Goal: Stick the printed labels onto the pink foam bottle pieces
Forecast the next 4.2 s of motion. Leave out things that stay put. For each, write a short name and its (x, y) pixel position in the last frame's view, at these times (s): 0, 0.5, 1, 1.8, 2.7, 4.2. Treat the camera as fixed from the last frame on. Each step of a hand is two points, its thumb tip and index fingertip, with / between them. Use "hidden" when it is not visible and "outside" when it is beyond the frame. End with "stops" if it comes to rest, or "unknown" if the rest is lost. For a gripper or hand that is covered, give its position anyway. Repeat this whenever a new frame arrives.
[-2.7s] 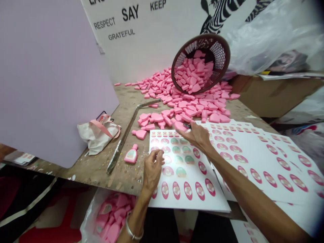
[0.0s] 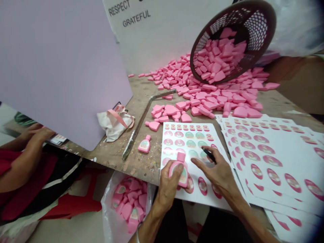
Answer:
pink foam bottle: (180, 171) (152, 140) stops
pink foam bottle: (153, 126) (151, 125) (158, 125) (185, 160) (183, 163) (183, 169)
black tweezers: (210, 155) (208, 161) (214, 159) (209, 156) (209, 158) (198, 153)
green printed label: (182, 175) (150, 140) stops
green printed label: hidden hidden hidden hidden (192, 158) (185, 172)
left hand: (175, 161)/(179, 164) (154, 124)/(147, 125) (163, 127)/(159, 126) (194, 163)/(188, 157) (194, 165)/(187, 158) (184, 164)/(183, 162)
right hand: (193, 158)/(200, 148) (200, 160)/(201, 157) (208, 155)/(208, 155) (205, 154)/(206, 157) (199, 154)/(206, 159) (184, 157)/(192, 146)

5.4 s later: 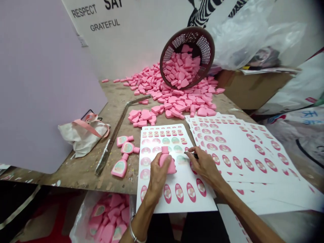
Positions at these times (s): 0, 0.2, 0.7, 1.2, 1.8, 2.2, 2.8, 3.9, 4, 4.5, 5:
pink foam bottle: (167, 162) (173, 163) (175, 162) (176, 164) (174, 164) (176, 162) (127, 162) stops
black tweezers: (193, 154) (193, 156) (191, 157) (197, 164) (191, 164) (186, 160) (154, 123) (176, 147) (177, 147) (180, 148) (180, 153)
left hand: (172, 155)/(171, 157) (183, 159)/(177, 157) (182, 157)/(178, 155) (163, 153)/(177, 155) (164, 153)/(177, 155) unknown
right hand: (186, 154)/(187, 154) (189, 156)/(190, 156) (186, 157)/(190, 158) (186, 161)/(184, 157) (180, 161)/(179, 159) (173, 166)/(179, 151) (151, 122)/(156, 125) (175, 145)/(176, 147) (175, 146)/(177, 148) (173, 146)/(179, 147) (169, 152)/(168, 150)

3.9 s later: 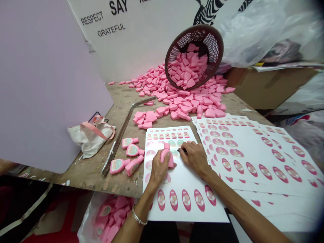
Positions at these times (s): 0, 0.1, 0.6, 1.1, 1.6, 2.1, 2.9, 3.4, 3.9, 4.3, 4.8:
pink foam bottle: (167, 157) (167, 157) (166, 157) (167, 159) (166, 159) (156, 167) (129, 165) stops
pink foam bottle: hidden hidden hidden hidden hidden hidden (177, 164) (179, 155) stops
black tweezers: (182, 150) (183, 150) (186, 152) (186, 158) (183, 157) (182, 142) (194, 148) (195, 148) (192, 154) (195, 153) (196, 152)
green printed label: hidden hidden (174, 154) (169, 159) (169, 161) (157, 168) (128, 165) stops
left hand: (172, 151)/(170, 154) (172, 151)/(170, 154) (169, 151)/(169, 152) (156, 149)/(170, 150) (165, 151)/(171, 152) (157, 160)/(159, 160) (169, 158)/(170, 156) (183, 147)/(181, 151) stops
right hand: (181, 148)/(183, 151) (181, 149)/(183, 151) (179, 150)/(185, 151) (175, 156)/(173, 154) (173, 155)/(174, 151) (171, 144)/(176, 138) (189, 156)/(183, 150) (192, 148)/(192, 148) (190, 152)/(191, 155) (192, 152)/(193, 155) (192, 152)/(195, 154)

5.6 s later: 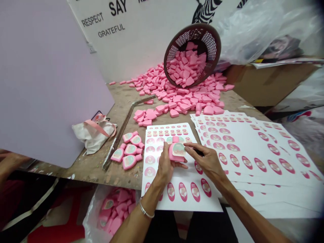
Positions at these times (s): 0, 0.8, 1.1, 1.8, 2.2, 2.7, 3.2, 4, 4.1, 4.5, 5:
pink foam bottle: (177, 151) (178, 151) (151, 161) (120, 172) stops
pink foam bottle: hidden hidden hidden (164, 131) (164, 142) (165, 144) (165, 147) (165, 146) (165, 146) (161, 145) (163, 149)
black tweezers: (198, 152) (189, 145) (186, 125) (173, 130) (179, 136) (179, 137) (179, 140) (179, 140) (179, 140) (186, 136) (177, 145)
green printed label: (179, 149) (178, 152) (152, 163) (120, 172) stops
green printed label: hidden hidden hidden hidden hidden hidden hidden hidden hidden (173, 137) (164, 149)
left hand: (167, 141)/(181, 145) (172, 145)/(177, 146) (152, 154)/(153, 156) (159, 139)/(161, 140) (166, 136)/(165, 142) (167, 138)/(166, 143) (167, 141)/(167, 145) (167, 141)/(167, 145) (167, 141)/(167, 145) (161, 138)/(164, 143) (152, 140)/(168, 144)
right hand: (185, 149)/(183, 145) (176, 153)/(183, 139) (175, 127)/(181, 123) (166, 135)/(171, 131) (177, 135)/(178, 135) (176, 137)/(177, 138) (177, 139)/(178, 141) (175, 140)/(177, 141) (174, 140)/(177, 141) (177, 136)/(181, 138) (169, 144)/(167, 143)

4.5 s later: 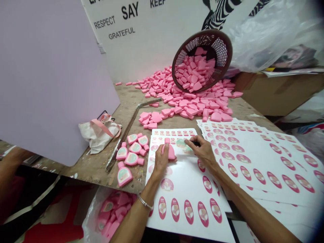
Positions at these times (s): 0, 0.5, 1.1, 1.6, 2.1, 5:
pink foam bottle: (169, 150) (171, 155) (170, 154) (132, 159) hidden hidden
black tweezers: (195, 142) (187, 152) (189, 144) (176, 150) hidden hidden
green printed label: (181, 143) (172, 155) (170, 156) hidden hidden hidden
left hand: (168, 143)/(171, 148) (159, 144)/(176, 149) (177, 154)/(175, 150) (135, 157)/(135, 153) (131, 144)/(132, 138) unknown
right hand: (185, 142)/(189, 144) (177, 151)/(175, 149) (177, 150)/(182, 143) (167, 152)/(168, 147) (142, 152)/(139, 137) unknown

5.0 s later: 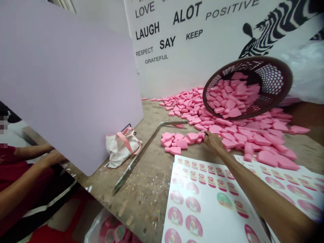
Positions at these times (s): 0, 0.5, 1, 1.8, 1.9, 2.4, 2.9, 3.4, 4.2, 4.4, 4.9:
pink foam bottle: hidden hidden (160, 191) outside outside (220, 207) (217, 198) (219, 198) (220, 206) (223, 213) (223, 219)
black tweezers: hidden (163, 144) (188, 162) outside outside (247, 205) (240, 196) (244, 202) (281, 232) outside outside
cluster of pink foam bottles: (175, 142) (160, 144) (152, 154) stops
green printed label: (225, 200) (225, 200) (225, 200) (225, 200) (225, 200) (225, 200) (225, 200) (225, 200) (234, 208) (226, 214) (224, 219)

